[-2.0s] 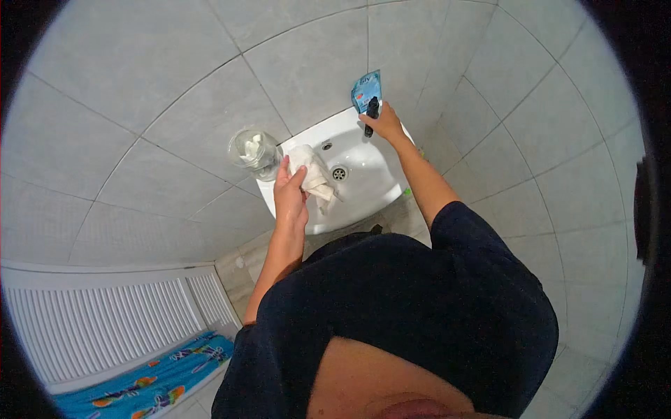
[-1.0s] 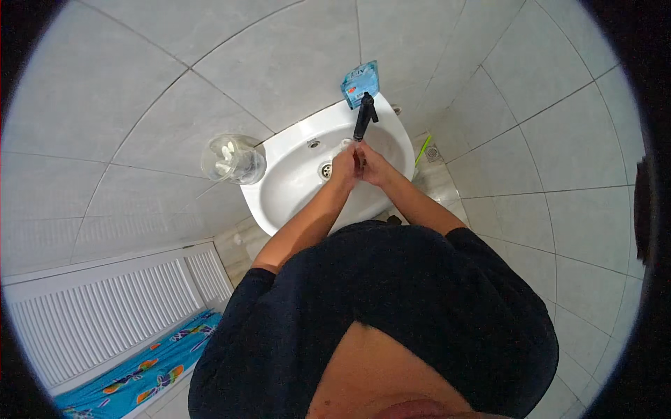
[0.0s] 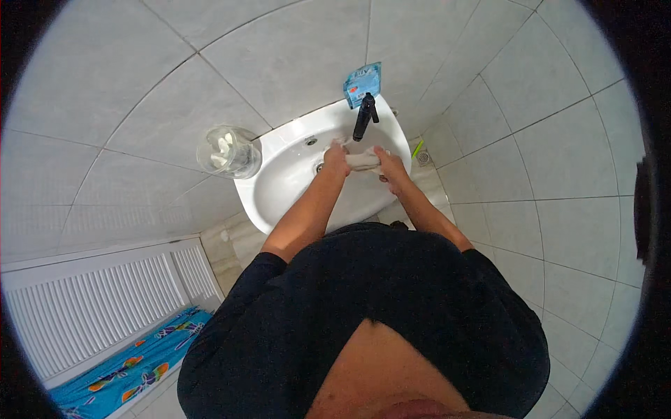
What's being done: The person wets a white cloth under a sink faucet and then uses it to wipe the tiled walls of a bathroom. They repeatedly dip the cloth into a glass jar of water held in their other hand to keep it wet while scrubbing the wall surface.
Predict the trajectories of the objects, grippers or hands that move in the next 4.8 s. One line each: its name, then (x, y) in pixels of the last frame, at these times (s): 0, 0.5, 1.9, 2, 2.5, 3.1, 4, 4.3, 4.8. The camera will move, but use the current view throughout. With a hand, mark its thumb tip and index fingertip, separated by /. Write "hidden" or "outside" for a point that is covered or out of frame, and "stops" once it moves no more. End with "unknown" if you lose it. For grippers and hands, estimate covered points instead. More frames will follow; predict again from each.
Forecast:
off-white cloth: (361, 160) (330, 162) (351, 162) (350, 161) (354, 167) (352, 163) (365, 163) (350, 157) (339, 151)
left hand: (332, 141)/(342, 143) (328, 152)/(340, 153) (342, 144)/(348, 147) (342, 146)/(347, 150) (363, 170)/(361, 166) (361, 172)/(351, 171) (353, 145)/(361, 149) (353, 145)/(359, 153) (352, 165)/(347, 165)
right hand: (373, 150)/(372, 157) (338, 144)/(333, 151) (365, 164)/(360, 156) (366, 161)/(363, 153) (347, 146)/(343, 149) (341, 142)/(347, 146) (367, 150)/(367, 148) (352, 135)/(350, 136) (331, 136)/(329, 133)

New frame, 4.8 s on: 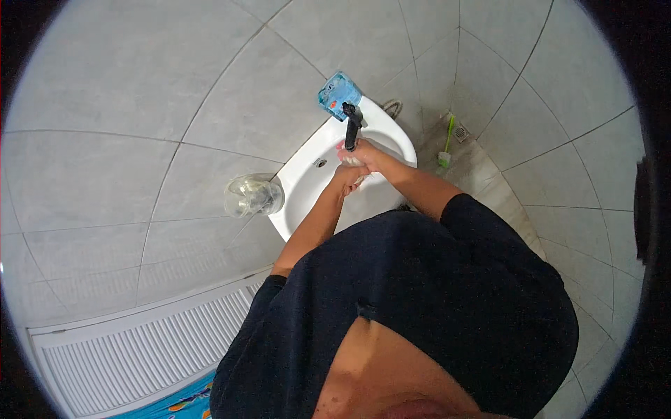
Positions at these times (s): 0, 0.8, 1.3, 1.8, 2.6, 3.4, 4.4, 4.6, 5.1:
off-white cloth: (352, 162) (347, 169) (350, 176) (347, 176) (347, 175) (334, 176) (350, 171) (356, 182) (355, 165)
left hand: (368, 171)/(365, 173) (338, 167)/(346, 169) (340, 168)/(339, 173) (337, 174)/(330, 178) (329, 174)/(322, 178) (309, 169)/(331, 161) (346, 164)/(363, 163) stops
right hand: (338, 152)/(338, 149) (351, 165)/(352, 163) (350, 166)/(346, 162) (348, 176)/(348, 165) (351, 156)/(354, 149) (362, 194)/(361, 186) (344, 169)/(349, 172) (344, 157)/(353, 164) (345, 164)/(353, 165)

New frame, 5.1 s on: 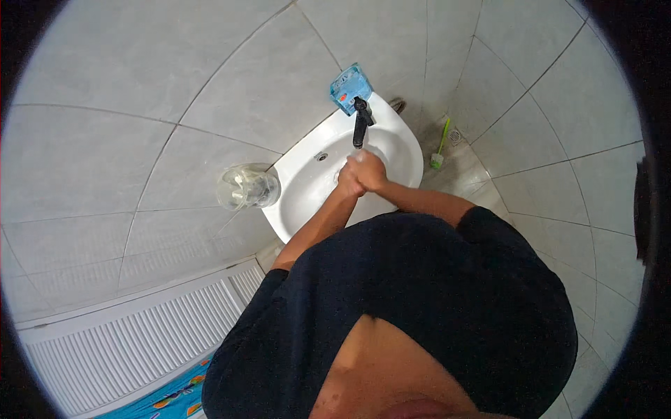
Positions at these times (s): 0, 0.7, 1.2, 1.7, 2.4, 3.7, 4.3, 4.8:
off-white cloth: (358, 158) (360, 179) (373, 192) (355, 194) (332, 177) (325, 167) (340, 176) (331, 170)
left hand: (350, 155)/(364, 155) (346, 155)/(366, 160) (381, 183)/(387, 184) (357, 176)/(354, 173) (348, 177)/(347, 170) (341, 174)/(341, 170) (360, 180)/(356, 182) (340, 175)/(325, 168)
right hand: (349, 157)/(356, 159) (353, 176)/(355, 166) (354, 169)/(354, 171) (319, 170)/(335, 175) (303, 162)/(316, 161) (356, 128)/(351, 109) (324, 168)/(330, 166) (330, 160)/(328, 152)

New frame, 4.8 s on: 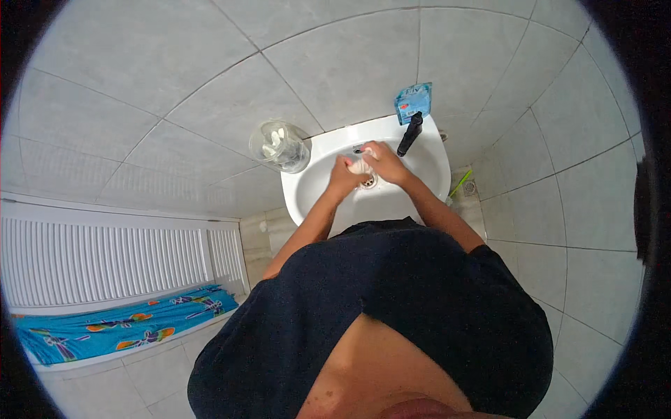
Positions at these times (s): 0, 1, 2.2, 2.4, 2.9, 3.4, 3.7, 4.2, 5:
off-white cloth: (362, 167) (350, 129) (348, 142) (348, 142) hidden hidden hidden hidden hidden
clear jar: (279, 147) (283, 148) (239, 248) (224, 284) (223, 333) (205, 343) (204, 364) (210, 386) (204, 393)
pale yellowish-white soapy cloth: (276, 142) (276, 142) (241, 248) (228, 284) (225, 344) (219, 350) (216, 370) (223, 388) (209, 395)
left hand: (367, 175)/(355, 163) (310, 165)/(268, 170) (221, 269)/(232, 250) (217, 303)/(223, 283) (222, 349)/(224, 333) (215, 362)/(213, 349) (216, 382)/(214, 370) (221, 400)/(219, 388) (218, 407)/(217, 396)
right hand: (365, 157)/(365, 149) (356, 148)/(352, 130) (243, 229)/(236, 221) (224, 266)/(216, 257) (228, 333)/(221, 338) (221, 346)/(221, 348) (215, 366)/(219, 369) (224, 383)/(226, 390) (214, 389)/(218, 393)

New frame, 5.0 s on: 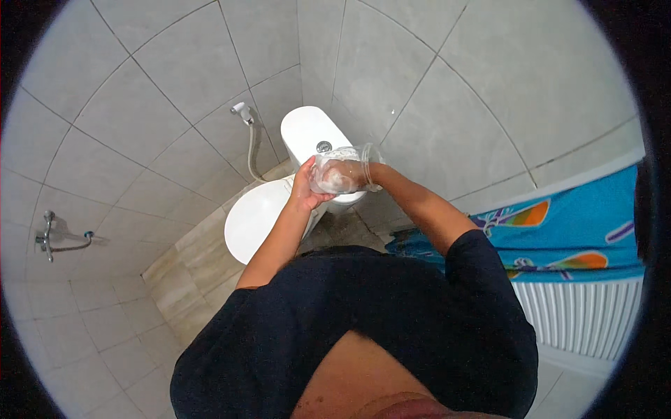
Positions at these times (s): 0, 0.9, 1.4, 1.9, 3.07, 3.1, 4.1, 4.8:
clear jar: (346, 171) (329, 98) (319, 102) (300, 116) (303, 111) (309, 108) (283, 110) (292, 116)
pale yellowish-white soapy cloth: (335, 174) (356, 61) outside hidden hidden hidden outside (364, 3)
left hand: (310, 156)/(329, 163) (294, 101)/(319, 103) (285, 105)/(309, 102) (267, 122)/(292, 118) (270, 118)/(295, 112) (270, 117)/(296, 111) (250, 125)/(274, 117) (256, 126)/(280, 122)
right hand: (336, 190)/(326, 183) (366, 61)/(353, 48) outside unknown

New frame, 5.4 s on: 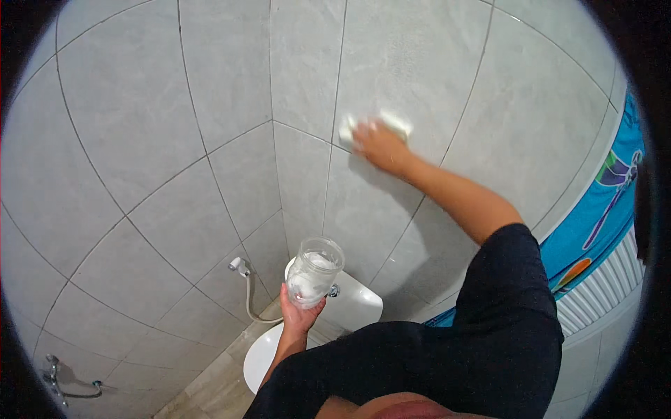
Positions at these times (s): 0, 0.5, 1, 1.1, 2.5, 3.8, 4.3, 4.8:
clear jar: (313, 273) (321, 270) (320, 272) (325, 272) (361, 273) (398, 286) (389, 293) (386, 298)
pale yellowish-white soapy cloth: (376, 128) (466, 8) (499, 39) (516, 32) (534, 99) (391, 289) (378, 296) (383, 300)
left hand: (282, 285)/(304, 276) (286, 279)/(310, 273) (286, 280)/(311, 274) (289, 278)/(314, 273) (326, 278)/(350, 276) (365, 281)/(380, 278) (359, 284)/(372, 282) (360, 288)/(376, 288)
right hand: (365, 144)/(360, 134) (417, 8)/outside (452, 27)/(448, 11) (454, 10)/outside (504, 82)/(503, 58) (393, 304)/(376, 288) (384, 308)/(379, 300) (386, 311)/(378, 308)

